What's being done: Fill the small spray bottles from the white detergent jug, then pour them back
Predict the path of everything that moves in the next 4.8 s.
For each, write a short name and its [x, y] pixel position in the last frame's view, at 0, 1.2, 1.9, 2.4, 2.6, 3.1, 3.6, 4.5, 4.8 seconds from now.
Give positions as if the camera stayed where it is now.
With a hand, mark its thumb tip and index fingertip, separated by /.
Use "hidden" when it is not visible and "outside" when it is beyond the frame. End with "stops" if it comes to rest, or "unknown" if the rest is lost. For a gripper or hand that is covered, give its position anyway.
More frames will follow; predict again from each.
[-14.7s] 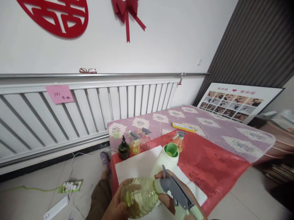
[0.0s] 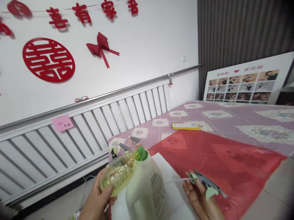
yellow ribbed spray bottle body: [118, 173] [117, 167] [118, 166] [118, 165] [118, 165] [119, 164] [119, 163] [120, 162] [120, 161]
gray and green trigger spray head: [205, 183] [204, 184] [203, 184] [201, 184] stops
left hand: [113, 181]/[111, 167] [116, 176]/[105, 157] [116, 171]/[107, 153] [116, 172]/[108, 152] [115, 171]/[107, 152] [115, 171]/[107, 151] [116, 171]/[109, 151] [117, 169]/[110, 149] [117, 168]/[110, 148]
right hand: [194, 177]/[193, 174] [192, 177]/[190, 175] [190, 178]/[188, 175] [189, 178]/[187, 174] stops

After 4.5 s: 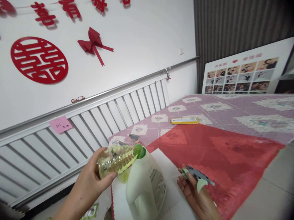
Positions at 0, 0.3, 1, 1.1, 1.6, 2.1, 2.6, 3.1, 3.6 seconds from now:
yellow ribbed spray bottle body: [117, 161] [117, 160] [117, 158] [117, 157] [118, 152] [124, 139] [129, 134] [128, 136] [116, 150]
left hand: [113, 168]/[106, 148] [114, 168]/[107, 147] [113, 165]/[106, 144] [114, 164]/[106, 143] [117, 157]/[107, 138] [128, 139]/[119, 121] [136, 136]/[126, 117] [133, 136]/[125, 119] [111, 150]/[106, 136]

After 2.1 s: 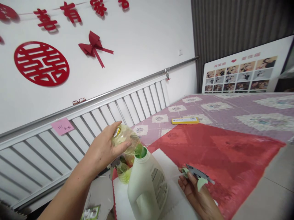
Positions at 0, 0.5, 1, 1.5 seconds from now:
yellow ribbed spray bottle body: [126, 139] [130, 135] [129, 136] [118, 150]
left hand: [129, 139]/[121, 122] [137, 136]/[127, 118] [134, 136]/[126, 120] [113, 151]/[107, 137]

